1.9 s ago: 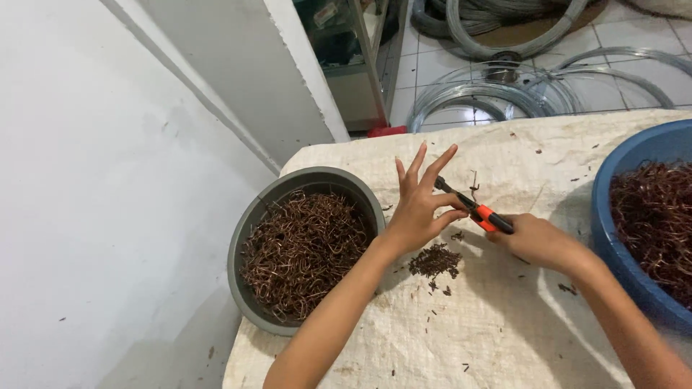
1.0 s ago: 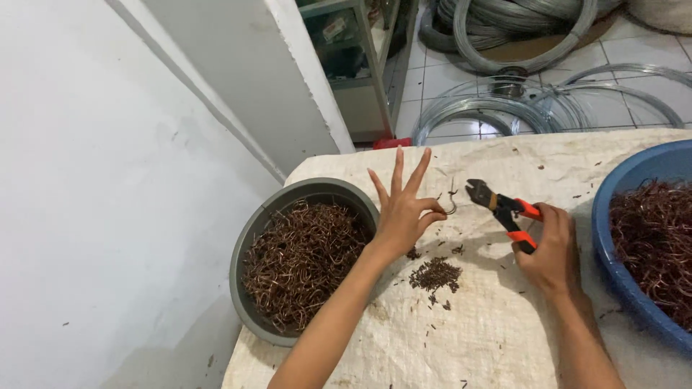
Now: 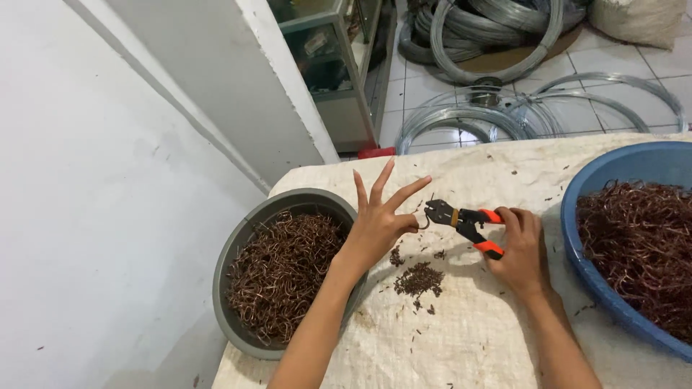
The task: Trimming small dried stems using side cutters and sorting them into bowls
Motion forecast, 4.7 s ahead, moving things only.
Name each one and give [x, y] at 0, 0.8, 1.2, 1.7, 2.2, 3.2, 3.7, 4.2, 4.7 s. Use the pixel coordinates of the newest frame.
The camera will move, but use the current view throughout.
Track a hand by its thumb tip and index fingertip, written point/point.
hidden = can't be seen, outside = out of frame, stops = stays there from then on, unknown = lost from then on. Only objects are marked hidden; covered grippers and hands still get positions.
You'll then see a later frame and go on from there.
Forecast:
orange and black side cutters: [470, 223] [474, 227] [471, 227] [469, 235] [469, 247] [443, 244] stops
small curved dried stem: [427, 219] [430, 218] [427, 217] [423, 214] [448, 219] [467, 210] [526, 216] hidden hidden
left hand: [421, 229]/[415, 223] [423, 229]/[415, 230] [420, 230]/[415, 227] [419, 227]/[412, 226] [445, 240]/[437, 232] [469, 227]/[468, 223] [532, 235]/[525, 227] [565, 260]/[561, 221] [393, 211]/[393, 203]
right hand: [481, 251]/[495, 211] [486, 251]/[501, 237] [479, 242]/[499, 248] [494, 263]/[504, 260] [466, 272]/[485, 235] [472, 222]/[471, 218] [495, 233]/[485, 231] [484, 230]/[479, 227] [441, 246]/[442, 243]

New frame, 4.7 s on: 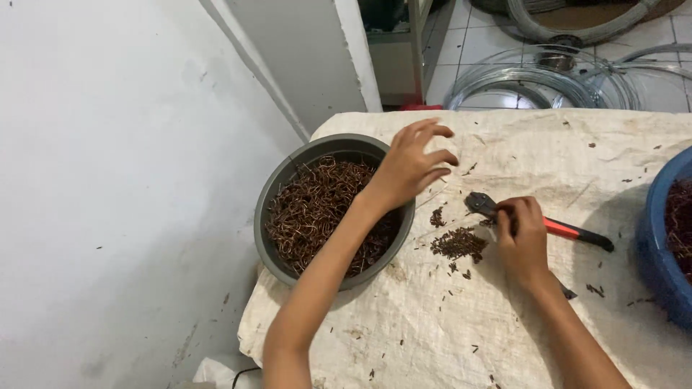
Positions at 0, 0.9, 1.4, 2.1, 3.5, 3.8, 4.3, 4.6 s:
left hand: [450, 173]/[452, 164] [367, 204]/[365, 192] [372, 210]/[362, 200] [372, 204]/[365, 201] [376, 180]/[377, 176] [378, 181]/[378, 175] [374, 176]/[375, 169] [393, 187]/[391, 175]
right hand: [492, 218]/[494, 214] [388, 215]/[383, 201] [376, 211]/[379, 207] [372, 219]/[375, 213] [375, 209]/[369, 211] [382, 212]/[377, 215] [367, 209]/[365, 196] [459, 210]/[456, 206]

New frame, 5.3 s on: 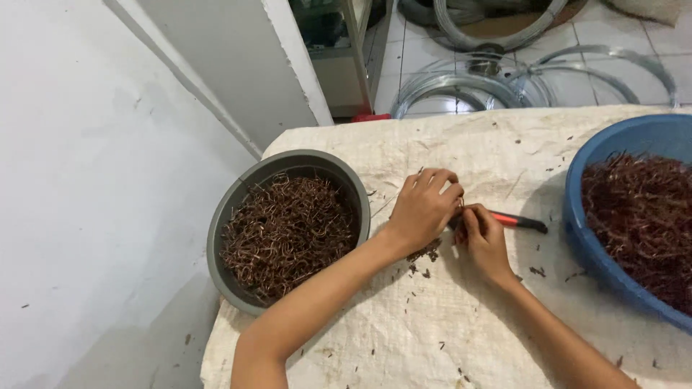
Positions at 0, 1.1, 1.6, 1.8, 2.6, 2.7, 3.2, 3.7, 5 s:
small curved dried stem: [462, 203] [456, 197] [439, 200] [443, 204] [459, 205] [460, 204] [455, 203] [464, 209] [463, 199]
left hand: [456, 200]/[455, 191] [451, 191]/[445, 187] [437, 183]/[430, 182] [437, 187]/[429, 184] [447, 199]/[437, 198] [448, 199]/[437, 198] [444, 197]/[433, 196] [444, 214]/[448, 212] [456, 208]/[450, 201]
right hand: [460, 211]/[448, 222] [461, 209]/[454, 204] [440, 208]/[445, 199] [440, 211]/[448, 201] [472, 198]/[474, 194] [472, 197]/[475, 192] [468, 199]/[469, 197] [476, 199]/[469, 199] [473, 196]/[469, 189]

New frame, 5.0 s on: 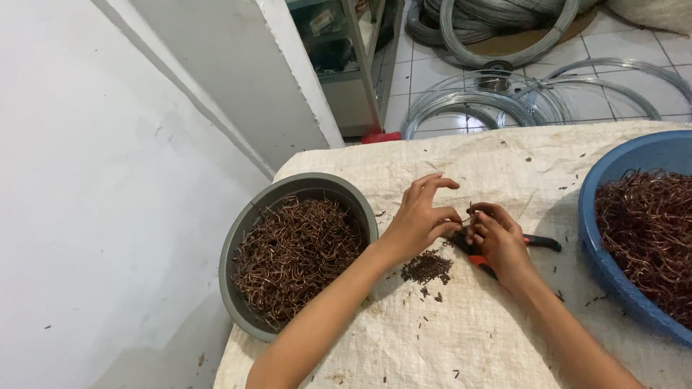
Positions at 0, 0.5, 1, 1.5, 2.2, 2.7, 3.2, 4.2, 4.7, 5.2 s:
orange and black side cutters: [468, 243] [468, 243] [480, 238] [469, 219] [501, 212] [488, 216] [486, 218] [481, 219] stops
small curved dried stem: [468, 217] [470, 214] [465, 213] [449, 184] [448, 188] [441, 197] [442, 203] [436, 206] stops
left hand: [462, 228]/[455, 220] [461, 228]/[456, 221] [457, 226]/[453, 223] [442, 196]/[439, 197] [445, 199]/[436, 196] [432, 204]/[424, 201] [433, 207]/[423, 208] stops
right hand: [479, 214]/[475, 206] [456, 252]/[464, 229] [499, 241]/[507, 225] [493, 248]/[491, 255] [494, 255]/[494, 253] [502, 245]/[514, 209] [501, 243]/[515, 209] [501, 245]/[508, 217] [500, 242]/[504, 221] [499, 231]/[504, 227]

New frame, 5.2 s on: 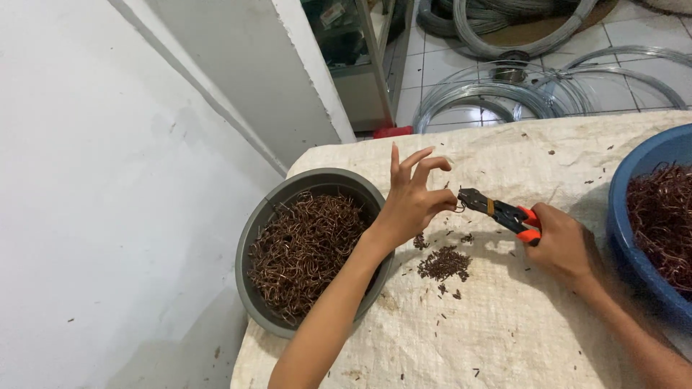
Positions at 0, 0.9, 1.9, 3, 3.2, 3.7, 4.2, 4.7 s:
orange and black side cutters: [506, 215] [491, 225] [469, 233] stops
small curved dried stem: [462, 204] [448, 199] hidden hidden hidden hidden hidden hidden
left hand: [456, 209]/[450, 206] [447, 207]/[436, 204] [594, 247]/[631, 216] [336, 220]/[332, 202] [338, 219]/[330, 204] [338, 209]/[334, 200] [328, 196]/[326, 193] [329, 190]/[321, 184]
right hand: [526, 230]/[531, 226] [501, 248]/[526, 219] outside [359, 235]/[353, 226] [362, 237]/[352, 228] [359, 243]/[349, 227] [350, 243]/[348, 227] [343, 234]/[344, 203]

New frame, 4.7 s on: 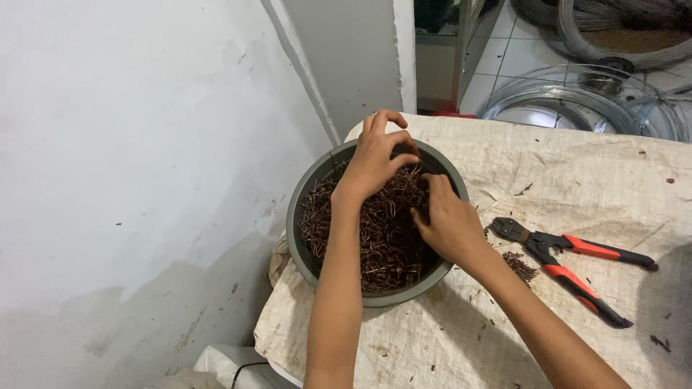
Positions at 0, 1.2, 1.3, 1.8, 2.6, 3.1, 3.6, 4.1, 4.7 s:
orange and black side cutters: [546, 247] [546, 247] [546, 247] [556, 258] [552, 247] [563, 280] [554, 283] [558, 271] [566, 250]
small curved dried stem: hidden [563, 235] [571, 237] [573, 236] [578, 222] [583, 218] [578, 215] [577, 211] [574, 189]
left hand: [417, 162]/[410, 153] [552, 241]/[551, 228] [562, 247]/[558, 231] [546, 244]/[543, 233] [562, 234]/[553, 223] [567, 231]/[555, 221] [560, 228]/[549, 225] [559, 224]/[549, 220] [561, 206]/[550, 203]
right hand: [417, 213]/[426, 180] [592, 211]/[560, 221] [597, 218]/[557, 225] [582, 256]/[584, 243] [583, 255]/[590, 241] [602, 309]/[599, 303] [602, 299]/[603, 307] [585, 294]/[594, 303] [597, 281]/[594, 289]

